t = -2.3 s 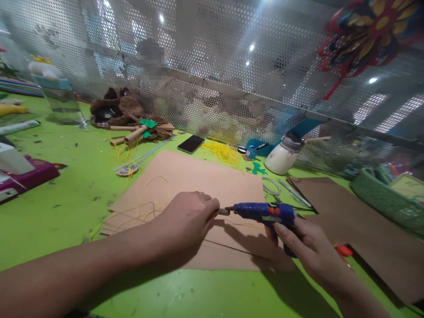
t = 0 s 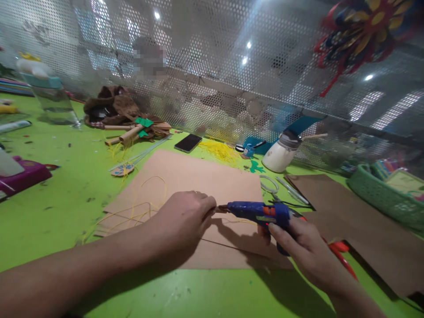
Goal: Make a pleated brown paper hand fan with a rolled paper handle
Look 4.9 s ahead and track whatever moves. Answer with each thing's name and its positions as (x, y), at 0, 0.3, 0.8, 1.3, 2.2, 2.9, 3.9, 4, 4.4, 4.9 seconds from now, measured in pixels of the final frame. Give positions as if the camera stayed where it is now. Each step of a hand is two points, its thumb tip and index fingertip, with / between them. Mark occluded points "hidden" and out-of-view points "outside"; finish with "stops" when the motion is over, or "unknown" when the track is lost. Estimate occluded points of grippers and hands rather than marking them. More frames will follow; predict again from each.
blue hot glue gun: (264, 215) (272, 213) (271, 212) (269, 212) (269, 214) (273, 214) (276, 217) (273, 219) (274, 214) (276, 217)
folded pleated brown paper strip: (220, 209) (219, 208) (219, 209) (219, 208) (217, 206) (218, 215) (218, 214) (219, 215) (219, 216) (219, 218)
left hand: (211, 210)/(209, 220) (211, 208)/(209, 219) (211, 209)/(208, 219) (210, 208)/(209, 219) (211, 206)/(206, 220) (217, 217)/(212, 228) (219, 217)/(213, 228) (219, 217)/(212, 228) (217, 219)/(213, 229) (217, 221)/(212, 231)
right hand: (270, 226)/(267, 241) (275, 224)/(272, 239) (276, 224)/(274, 239) (274, 223)/(269, 236) (273, 226)/(266, 237) (276, 227)/(274, 241) (279, 228)/(279, 245) (278, 229)/(279, 247) (278, 225)/(278, 244) (278, 228)/(277, 244)

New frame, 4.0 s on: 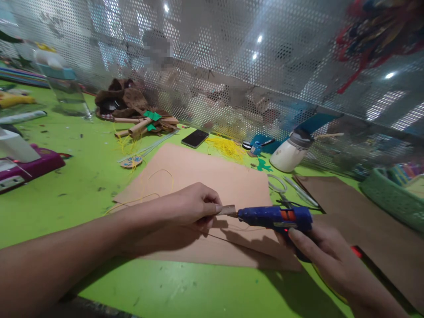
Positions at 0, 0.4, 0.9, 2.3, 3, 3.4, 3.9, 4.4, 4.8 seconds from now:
blue hot glue gun: (282, 218) (283, 213) (285, 217) (287, 212) (284, 215) (289, 212) (289, 216) stops
folded pleated brown paper strip: (225, 210) (225, 212) (226, 214) (227, 216) stops
left hand: (226, 213)/(218, 223) (224, 214)/(219, 224) (224, 216)/(218, 226) (224, 218)/(215, 228) (223, 219)/(216, 229) (224, 219)/(213, 230) (223, 220)/(214, 231) (227, 220)/(217, 231) (227, 219)/(217, 231)

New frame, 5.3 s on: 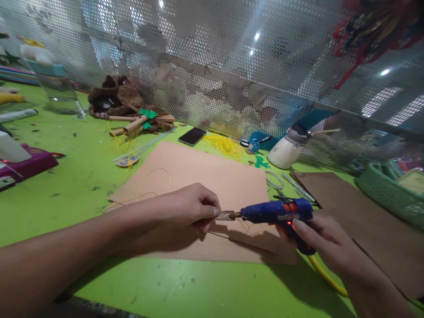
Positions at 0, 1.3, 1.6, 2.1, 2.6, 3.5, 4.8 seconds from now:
blue hot glue gun: (284, 211) (291, 204) (291, 199) (293, 196) (293, 200) (286, 204) (282, 206)
folded pleated brown paper strip: (225, 216) (222, 211) (223, 204) (225, 198) (225, 200) (225, 205) (224, 207)
left hand: (225, 216)/(214, 228) (217, 212)/(211, 222) (219, 206)/(218, 211) (218, 199)/(214, 206) (220, 202)/(215, 209) (221, 204)/(218, 205) (219, 206)/(216, 207)
right hand: (291, 222)/(288, 239) (293, 215)/(285, 229) (294, 209)/(282, 222) (295, 207)/(283, 220) (294, 212)/(282, 225) (288, 216)/(285, 237) (286, 216)/(285, 238)

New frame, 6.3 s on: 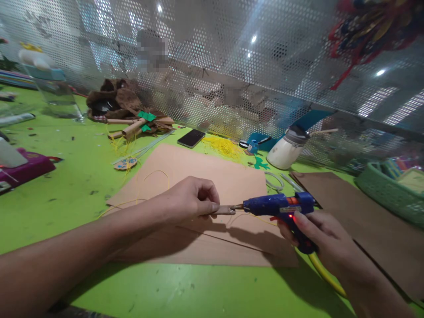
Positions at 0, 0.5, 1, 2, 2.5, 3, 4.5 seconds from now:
left hand: (223, 210)/(217, 209) (221, 209)/(218, 208) (224, 212)/(218, 211) (220, 211)/(218, 210) (213, 204)/(214, 210) (216, 202)/(213, 210) (214, 205)/(213, 211)
right hand: (291, 215)/(287, 238) (292, 216)/(288, 238) (284, 217)/(282, 240) (285, 209)/(281, 229) (288, 215)/(285, 237) (284, 216)/(281, 236) (290, 217)/(289, 241)

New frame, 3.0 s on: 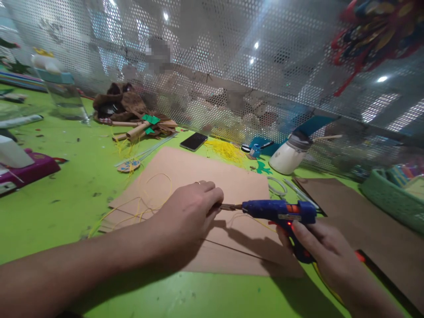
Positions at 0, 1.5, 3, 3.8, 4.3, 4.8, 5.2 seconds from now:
blue hot glue gun: (286, 212) (292, 214) (293, 213) (293, 214) (293, 213) (296, 215) (289, 216)
right hand: (289, 224)/(286, 244) (295, 225)/(294, 250) (295, 224)/(292, 248) (296, 227)/(292, 248) (296, 226)/(294, 249) (299, 228)/(299, 251) (293, 228)/(294, 252)

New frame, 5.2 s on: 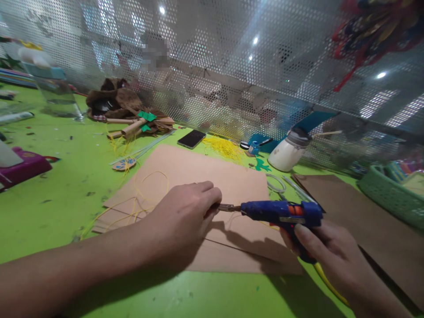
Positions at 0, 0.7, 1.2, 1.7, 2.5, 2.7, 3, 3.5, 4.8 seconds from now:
blue hot glue gun: (288, 214) (294, 208) (289, 208) (286, 208) (285, 207) (286, 208) (288, 209) (288, 209) (300, 195)
folded pleated brown paper strip: (225, 208) (226, 205) (226, 204) (226, 206) (225, 205) (225, 204) (226, 205) (227, 205) (234, 204)
left hand: (216, 209)/(215, 215) (220, 206)/(216, 211) (220, 205)/(217, 210) (220, 206)/(217, 212) (218, 205)/(216, 210) (218, 204)/(216, 209) (219, 206)/(216, 211) (216, 207)/(216, 212) (219, 210)/(225, 211)
right hand: (292, 225)/(293, 250) (297, 220)/(292, 244) (292, 217)/(286, 243) (288, 217)/(284, 244) (289, 217)/(278, 238) (289, 219)/(279, 239) (290, 219)/(284, 242) (292, 218)/(284, 241) (292, 204)/(286, 207)

